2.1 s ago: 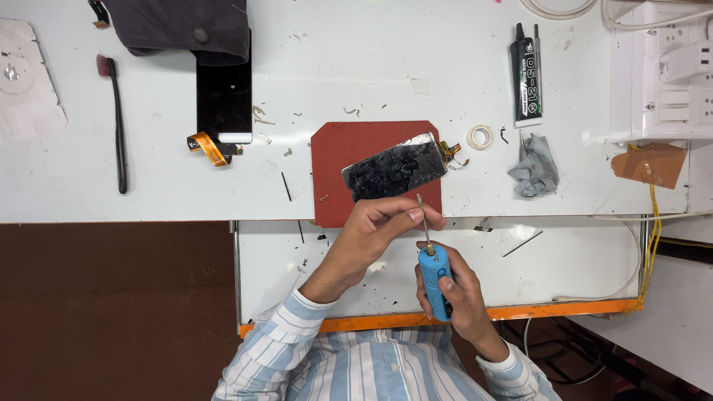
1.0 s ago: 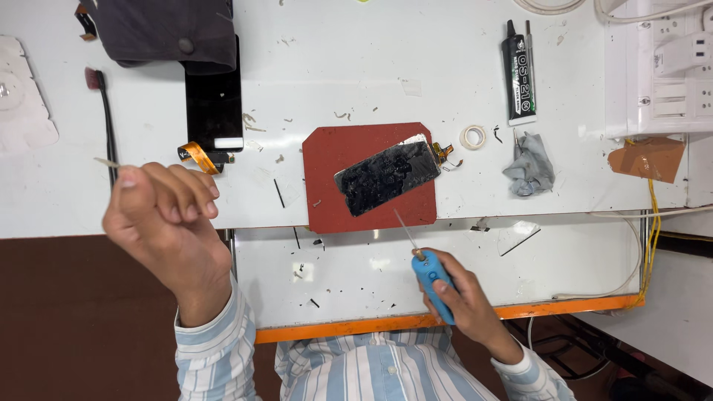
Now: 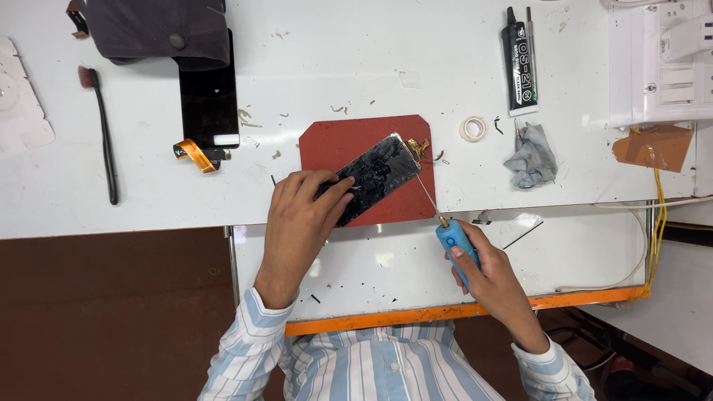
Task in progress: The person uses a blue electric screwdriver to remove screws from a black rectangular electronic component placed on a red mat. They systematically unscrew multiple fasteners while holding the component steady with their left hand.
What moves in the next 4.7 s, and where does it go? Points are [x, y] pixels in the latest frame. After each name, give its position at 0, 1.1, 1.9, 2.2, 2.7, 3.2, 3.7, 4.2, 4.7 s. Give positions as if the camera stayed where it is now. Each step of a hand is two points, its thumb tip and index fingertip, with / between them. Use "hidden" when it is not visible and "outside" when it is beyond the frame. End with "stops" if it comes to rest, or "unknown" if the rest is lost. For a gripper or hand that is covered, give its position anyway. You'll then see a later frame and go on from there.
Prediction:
blue electric screwdriver: [458, 251] [425, 255] [416, 269] [409, 268] [403, 270] [398, 269] [400, 269] [409, 265] [453, 244]
left hand: [351, 204]/[347, 183] [380, 228]/[388, 201] [376, 235]/[396, 206] [375, 236]/[396, 203] [379, 238]/[397, 204] [378, 236]/[395, 202] [380, 234]/[400, 201] [381, 237]/[409, 201] [383, 230]/[390, 204]
right hand: [451, 249]/[448, 228] [418, 251]/[414, 238] [417, 247]/[400, 242] [414, 247]/[394, 245] [414, 247]/[389, 244] [410, 246]/[389, 249] [412, 247]/[394, 250] [420, 248]/[401, 243] [447, 251]/[446, 227]

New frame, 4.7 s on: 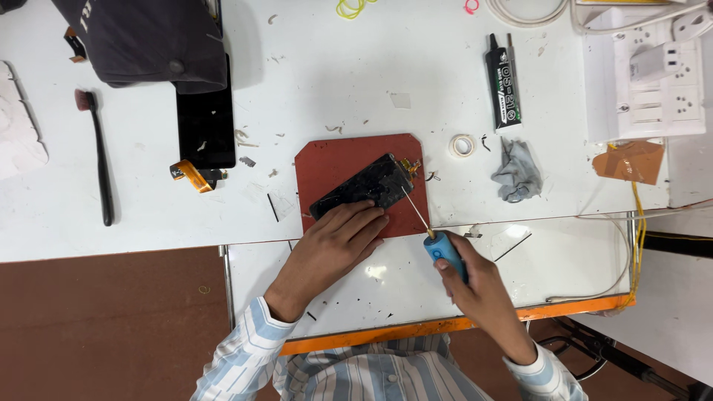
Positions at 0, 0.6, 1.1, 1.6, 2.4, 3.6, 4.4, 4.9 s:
blue electric screwdriver: [446, 256] [445, 244] [443, 244] [445, 267] [444, 276] [447, 273] [463, 269] [437, 270]
black phone display panel: [362, 194] [361, 194] [360, 194] [369, 206] [370, 216] stops
left hand: [377, 245]/[383, 218] [389, 242]/[392, 208] [364, 242]/[391, 212] [385, 252]/[374, 195] [383, 249]/[396, 220] stops
right hand: [440, 263]/[438, 240] [436, 250]/[439, 217] [434, 250]/[435, 224] [437, 273]/[438, 244] [436, 279]/[435, 256] [438, 273]/[439, 253] [456, 272]/[456, 247] [430, 273]/[434, 249]

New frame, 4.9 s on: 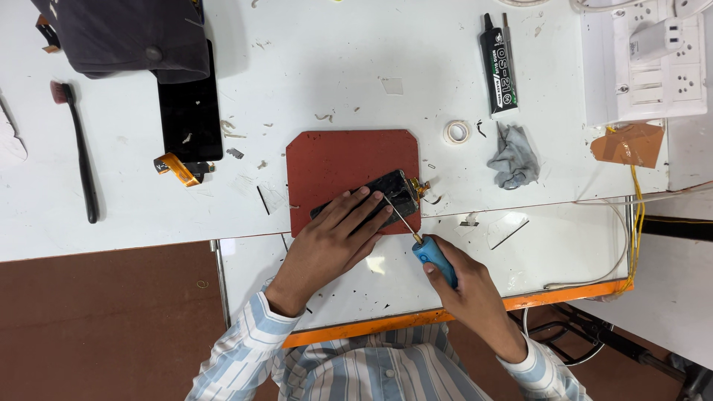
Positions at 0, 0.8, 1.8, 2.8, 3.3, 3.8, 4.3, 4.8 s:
left hand: [380, 239]/[388, 211] [378, 239]/[388, 208] [379, 238]/[388, 208] [381, 240]/[397, 206] [380, 240]/[398, 207] [382, 240]/[403, 203] stops

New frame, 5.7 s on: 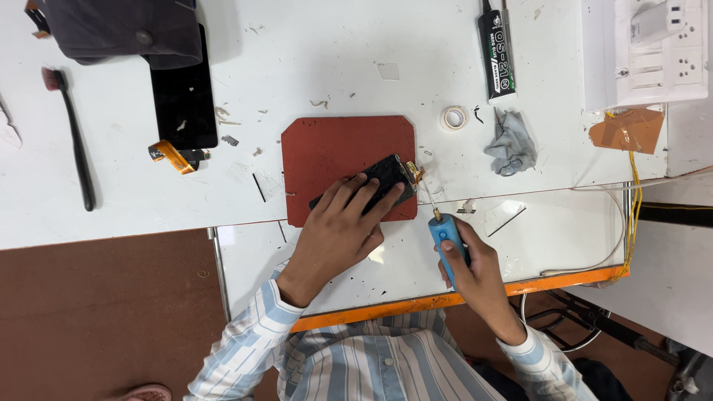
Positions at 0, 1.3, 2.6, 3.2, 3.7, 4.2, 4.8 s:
blue electric screwdriver: [449, 245] [409, 291] [417, 277] [428, 248] [433, 239] [443, 233] [451, 247]
black phone display panel: [362, 192] [347, 182] [360, 191] [368, 194] [370, 194] [372, 194] [370, 207]
left hand: [376, 225]/[397, 187] [368, 226]/[358, 229] [373, 226]/[348, 188] [376, 223]/[370, 193] [379, 227]/[378, 193] [380, 228]/[382, 195] [358, 233]/[378, 219]
right hand: [445, 241]/[439, 223] [419, 281]/[384, 264] [418, 261]/[397, 251] [422, 252]/[416, 237] [423, 243]/[424, 223] [433, 239]/[438, 214] [440, 251]/[438, 226]

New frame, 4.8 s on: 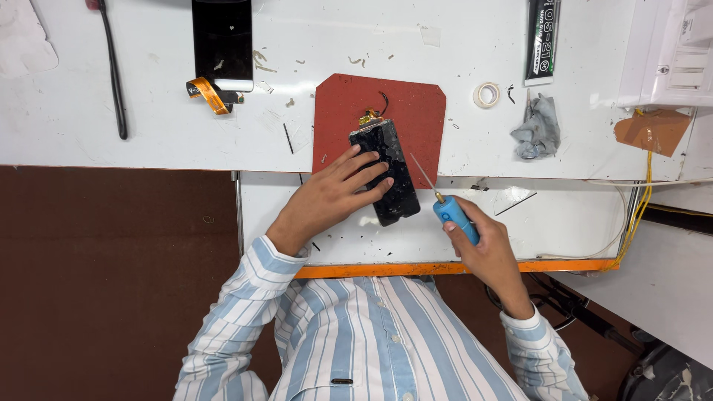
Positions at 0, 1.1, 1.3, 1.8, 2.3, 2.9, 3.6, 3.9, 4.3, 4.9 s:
blue electric screwdriver: [456, 221] [442, 219] [437, 218] [440, 214] [438, 214] [437, 215] [437, 218] stops
left hand: [368, 196]/[390, 185] [369, 203]/[382, 198] [370, 202]/[383, 197] [373, 203]/[384, 197] [373, 204]/[384, 199] [376, 204]/[385, 200] [377, 199]/[384, 193] stops
right hand: [444, 223]/[446, 200] [430, 224]/[434, 203] [426, 221]/[430, 202] [428, 217]/[431, 197] [427, 219]/[429, 196] [428, 220]/[428, 201] [426, 223]/[427, 203] [427, 220]/[429, 200] stops

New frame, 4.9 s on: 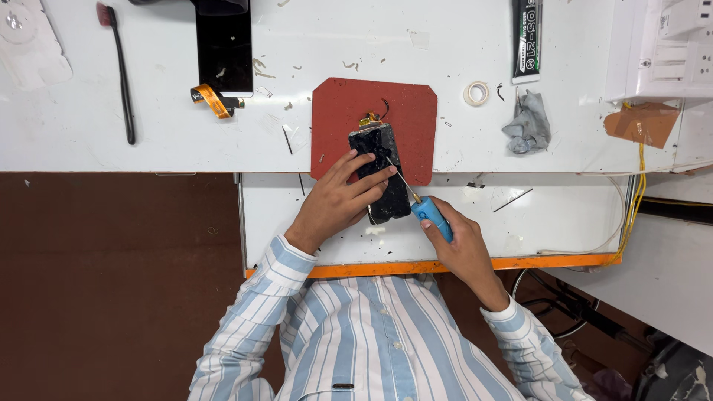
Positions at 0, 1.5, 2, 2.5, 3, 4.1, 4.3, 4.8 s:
blue electric screwdriver: [432, 219] [404, 277] [390, 280] [427, 257] [439, 225] [441, 219] stops
left hand: [377, 202]/[383, 193] [293, 182]/[328, 198] [334, 222]/[356, 254] [146, 196]/[124, 165] [378, 206]/[385, 181] [395, 211]/[401, 185] stops
right hand: [422, 221]/[428, 199] [407, 273]/[381, 255] [394, 282]/[372, 260] [425, 258]/[410, 234] [431, 229]/[432, 208] [432, 219]/[434, 204] stops

